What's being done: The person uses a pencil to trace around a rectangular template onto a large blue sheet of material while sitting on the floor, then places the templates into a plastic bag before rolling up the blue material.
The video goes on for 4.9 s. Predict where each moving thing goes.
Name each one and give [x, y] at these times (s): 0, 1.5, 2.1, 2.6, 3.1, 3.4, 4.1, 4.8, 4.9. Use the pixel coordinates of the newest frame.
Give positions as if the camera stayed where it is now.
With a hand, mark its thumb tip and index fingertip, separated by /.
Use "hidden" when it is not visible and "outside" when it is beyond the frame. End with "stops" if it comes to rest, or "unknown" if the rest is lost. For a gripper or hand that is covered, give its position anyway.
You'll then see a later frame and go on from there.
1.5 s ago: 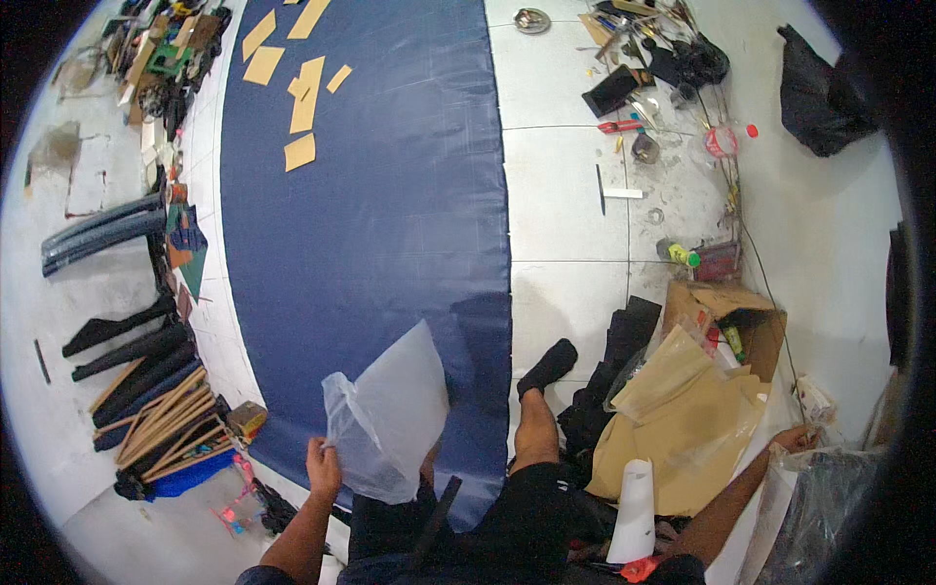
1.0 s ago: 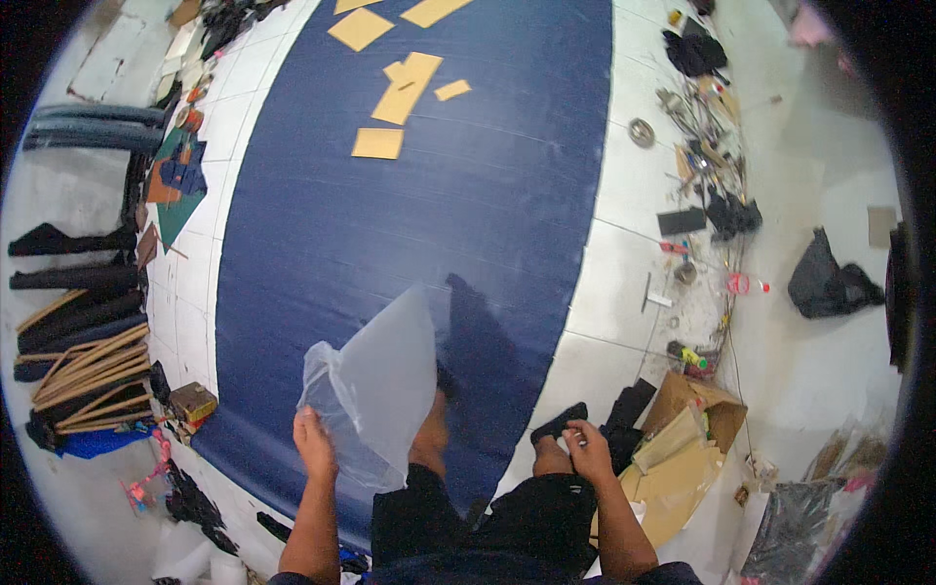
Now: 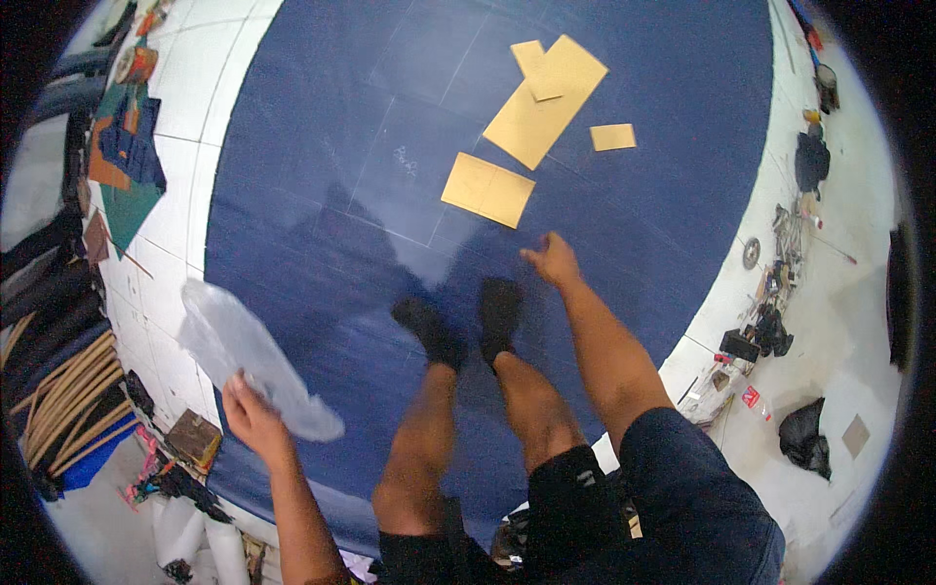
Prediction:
clear plastic bag: [252, 358] [333, 184] [412, 140] [417, 135] [410, 131] [402, 119] [455, 115] [490, 97] [492, 100]
short rectangular yellow template: [487, 189] [295, 236] [351, 192] [355, 190] [352, 192] [350, 184] hidden hidden hidden
long rectangular yellow template: [544, 105] [544, 105] [544, 105] [529, 108] [587, 80] [477, 124] [450, 120] [465, 98] [472, 96]
left hand: [238, 381]/[243, 370] [324, 208]/[329, 209] [401, 155]/[405, 160] [405, 146]/[407, 152] [404, 141]/[406, 147] [425, 141]/[423, 143] [442, 127]/[443, 130] [519, 129]/[508, 122] [532, 131]/[521, 123]
right hand: [524, 252]/[547, 241] [411, 147]/[420, 140] [559, 99]/[572, 93] [578, 93]/[589, 81] [683, 100]/[683, 97] [532, 130]/[531, 118] [623, 144]/[651, 148] [531, 108]/[534, 111] [536, 98]/[535, 106]

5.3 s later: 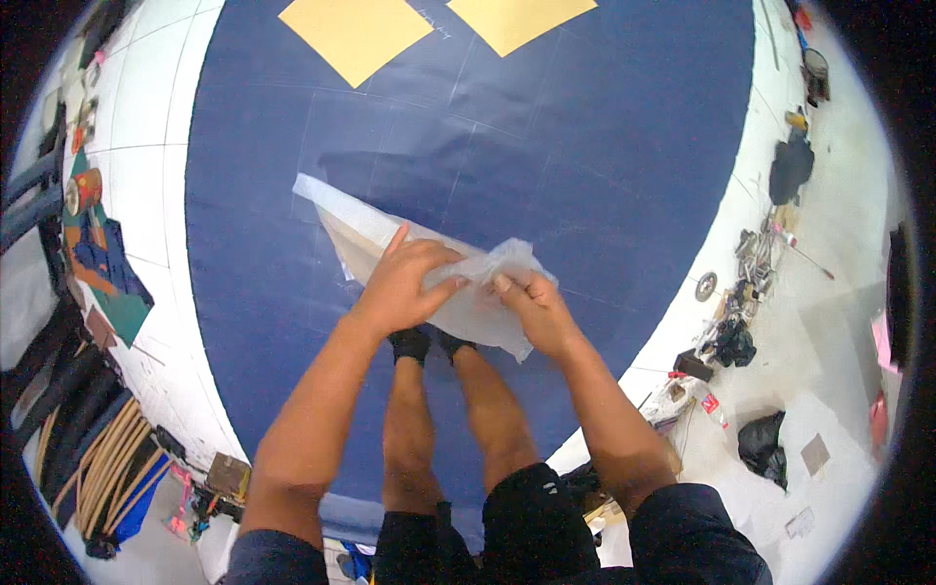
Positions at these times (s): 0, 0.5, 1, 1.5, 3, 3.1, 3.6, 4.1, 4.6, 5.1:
clear plastic bag: [439, 275] [450, 257] [461, 242] [492, 253] [509, 258] [503, 263] [564, 252] [554, 187] [425, 199] [455, 208]
long rectangular yellow template: [358, 252] hidden hidden hidden [489, 271] [482, 276] [554, 268] [538, 192] [511, 175] [484, 159]
left hand: [459, 281]/[454, 257] [453, 256]/[456, 244] [439, 259]/[439, 258] [450, 295]/[432, 285] [438, 234]/[430, 217] [443, 238]/[430, 215] [444, 285]/[427, 241] [419, 225]/[424, 239] [389, 223]/[407, 243] [428, 257]/[404, 258]
right hand: [497, 277]/[484, 279] [527, 308]/[518, 297] [511, 285]/[506, 274] [463, 298]/[472, 278] [511, 284]/[513, 275] [532, 279]/[530, 270] [627, 234]/[593, 238] [710, 289]/[757, 293] [470, 242]/[469, 249] [486, 249]/[499, 244]

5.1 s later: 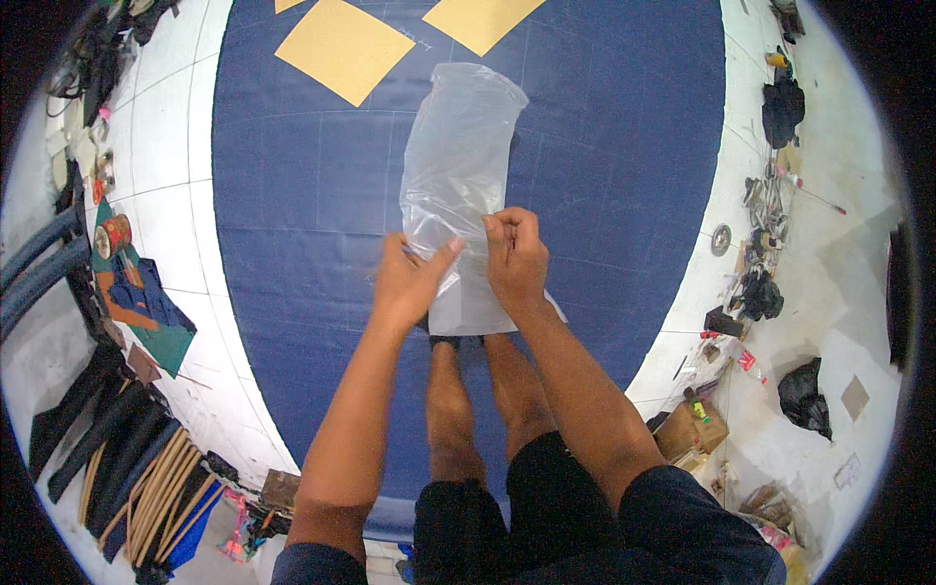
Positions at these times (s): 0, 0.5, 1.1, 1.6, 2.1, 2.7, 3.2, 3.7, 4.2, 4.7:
clear plastic bag: [461, 197] [467, 181] [440, 206] [344, 176] [327, 162] [327, 162] [324, 159] [326, 137] [316, 142] [315, 135]
long rectangular yellow template: [484, 153] [455, 145] [480, 86] [462, 108] [462, 108] [462, 108] [451, 98] [393, 77] [341, 117] [328, 117]
tiny rectangular yellow template: hidden hidden hidden [312, 247] [298, 232] [298, 232] [296, 228] [310, 208] [313, 210] hidden
left hand: [440, 236]/[421, 243] [430, 258]/[425, 225] [371, 299]/[381, 253] [236, 225]/[216, 200] [334, 276]/[321, 260] [427, 130]/[390, 136] [406, 128]/[387, 125] [359, 100]/[350, 99] [340, 101]/[333, 106] [308, 102]/[305, 107]
right hand: [486, 221]/[498, 216] [497, 212]/[508, 214] [496, 129]/[523, 106] [470, 183]/[480, 174] [526, 150]/[534, 135] [509, 71]/[522, 47] [491, 57]/[493, 49] [448, 47]/[446, 41] [413, 60]/[427, 55] [377, 42]/[390, 20]

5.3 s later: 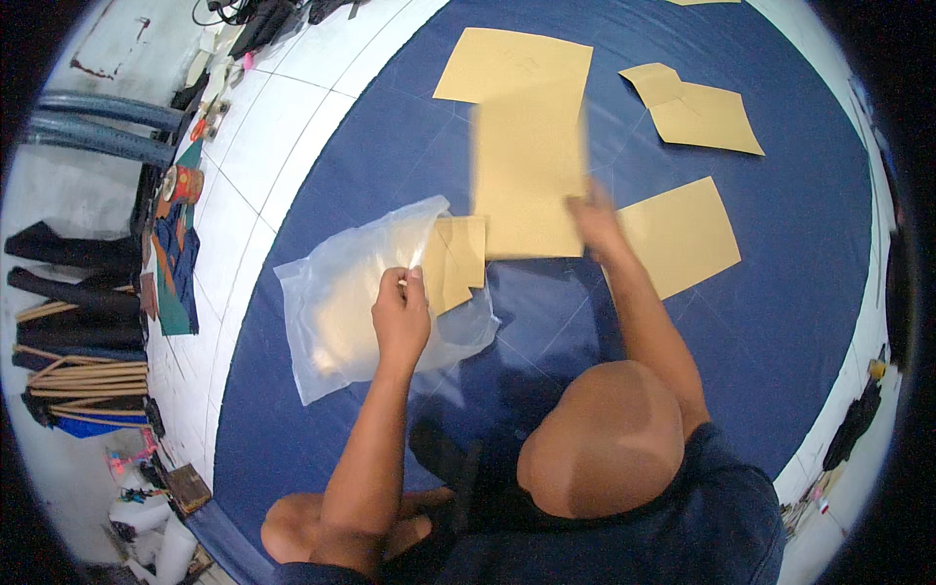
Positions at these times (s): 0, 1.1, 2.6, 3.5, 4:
clear plastic bag: [373, 300] [402, 320] [418, 318] [407, 316] [400, 320]
large rectangular yellow template: [529, 173] [519, 226] hidden hidden hidden
medium rectangular yellow template: [677, 237] [677, 237] [656, 207] [586, 225] [549, 268]
left hand: [415, 271]/[412, 280] [452, 266]/[452, 269] [468, 268]/[462, 265] [463, 268]/[454, 263] [462, 273]/[450, 265]
right hand: [565, 202]/[578, 177] [573, 199]/[596, 192] [719, 221]/[717, 209] [644, 221]/[637, 209] [620, 255]/[615, 241]

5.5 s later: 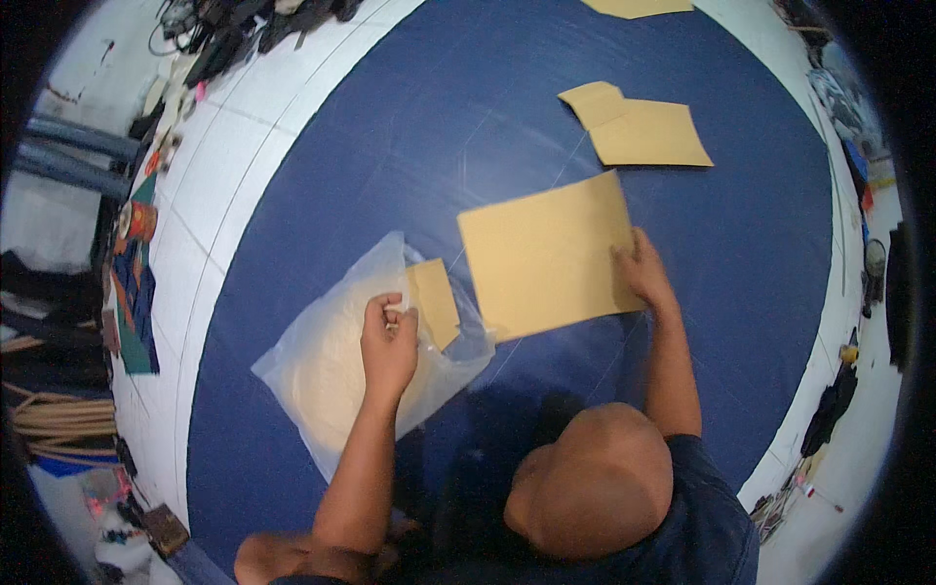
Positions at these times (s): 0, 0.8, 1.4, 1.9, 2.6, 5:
clear plastic bag: [358, 358] [363, 358] [376, 339] [372, 338] [342, 360] [423, 43]
overlapping pair of yellow templates: [638, 129] [638, 129] [656, 143] [676, 161] [506, 280] hidden
left hand: [411, 311]/[399, 300] [429, 316]/[421, 302] [413, 321]/[407, 307] [417, 316]/[410, 301] [389, 315]/[382, 297] outside
right hand: [613, 250]/[625, 234] [445, 312]/[455, 295] [594, 165]/[616, 132] [645, 205]/[644, 186] [597, 266]/[596, 254] [583, 23]/[582, 10]

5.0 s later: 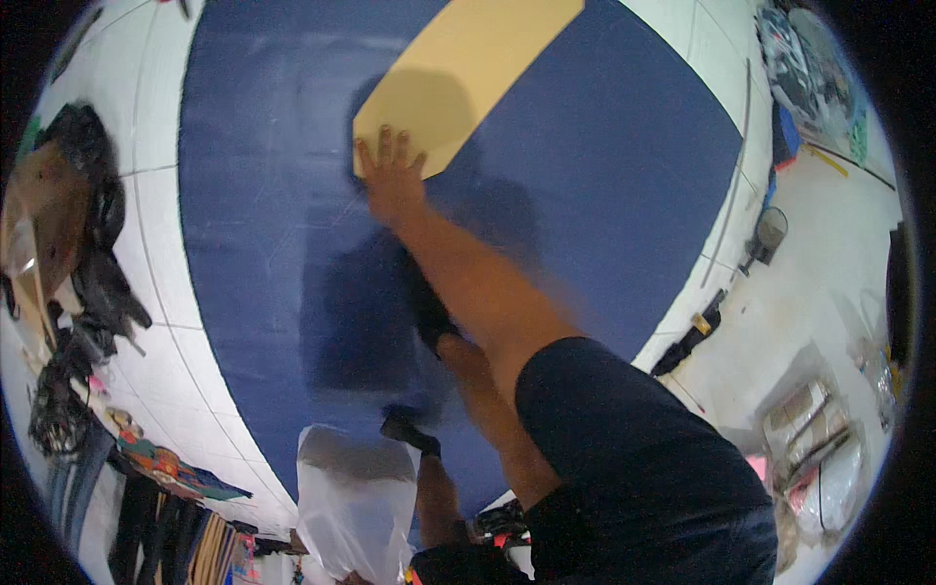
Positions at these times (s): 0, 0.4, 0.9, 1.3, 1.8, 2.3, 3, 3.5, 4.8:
clear plastic bag: [355, 500] [363, 492] [308, 516] [288, 447] [309, 454] [268, 438] hidden outside [690, 580]
long yellow template with cut corners: [456, 70] [456, 70] [456, 70] [453, 103] [456, 105] [507, 140] hidden hidden outside
left hand: [353, 579]/[340, 574] outside outside [303, 570]/[301, 566] [272, 552]/[272, 545] [262, 527]/[258, 512] unknown
right hand: [372, 177]/[364, 136] [405, 184]/[390, 151] [459, 209]/[480, 204] [426, 154]/[461, 171] [437, 156]/[485, 178] [486, 260]/[504, 239] outside outside outside

